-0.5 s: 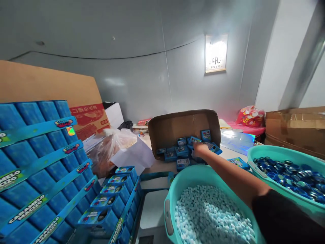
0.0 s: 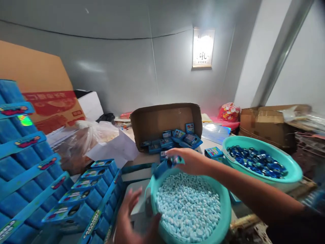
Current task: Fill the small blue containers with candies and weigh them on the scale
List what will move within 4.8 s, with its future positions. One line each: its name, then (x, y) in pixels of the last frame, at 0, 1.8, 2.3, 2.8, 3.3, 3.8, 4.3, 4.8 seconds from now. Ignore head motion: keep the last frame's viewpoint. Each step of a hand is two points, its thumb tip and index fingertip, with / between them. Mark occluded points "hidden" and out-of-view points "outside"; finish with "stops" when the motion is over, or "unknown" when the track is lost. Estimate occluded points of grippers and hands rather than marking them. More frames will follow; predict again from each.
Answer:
small blue candy container: (166, 165) (166, 166) (167, 166) (168, 166) (166, 166) (173, 175) (176, 181) (174, 180)
handful of pale blue candies: hidden hidden hidden hidden hidden (184, 177) (178, 165) (176, 169)
right hand: (176, 165)/(165, 153) (160, 222)/(158, 208) unknown

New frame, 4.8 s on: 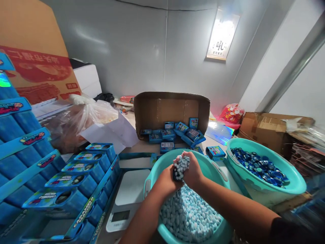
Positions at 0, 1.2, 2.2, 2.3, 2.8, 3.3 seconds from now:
left hand: (182, 184)/(184, 165) (184, 182)/(184, 168) (182, 177)/(183, 165) stops
right hand: (184, 153)/(184, 156) (182, 153)/(176, 160) (189, 144)/(178, 152) (189, 144)/(177, 152) (186, 166)/(189, 172) unknown

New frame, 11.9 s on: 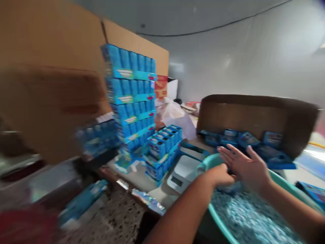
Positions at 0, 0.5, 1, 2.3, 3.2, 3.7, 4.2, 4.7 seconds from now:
small blue candy container: (228, 175) (221, 164) (214, 152) (187, 160) stops

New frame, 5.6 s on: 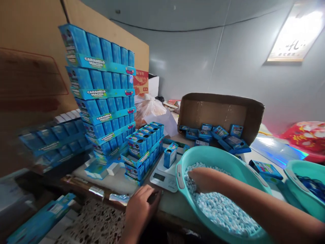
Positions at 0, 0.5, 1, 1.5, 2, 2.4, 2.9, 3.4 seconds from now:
left hand: (161, 191)/(158, 196) (161, 190)/(159, 193) (210, 204)/(211, 199) (207, 194)/(209, 196) (209, 200)/(212, 199) (207, 199)/(211, 201) (182, 157)/(185, 157) (172, 148)/(170, 149)
right hand: (200, 194)/(193, 184) (202, 186)/(194, 183) (205, 181)/(197, 180) (204, 181)/(196, 180) (205, 183)/(197, 179) (205, 181)/(197, 178) (203, 182)/(198, 180) (202, 186)/(199, 179)

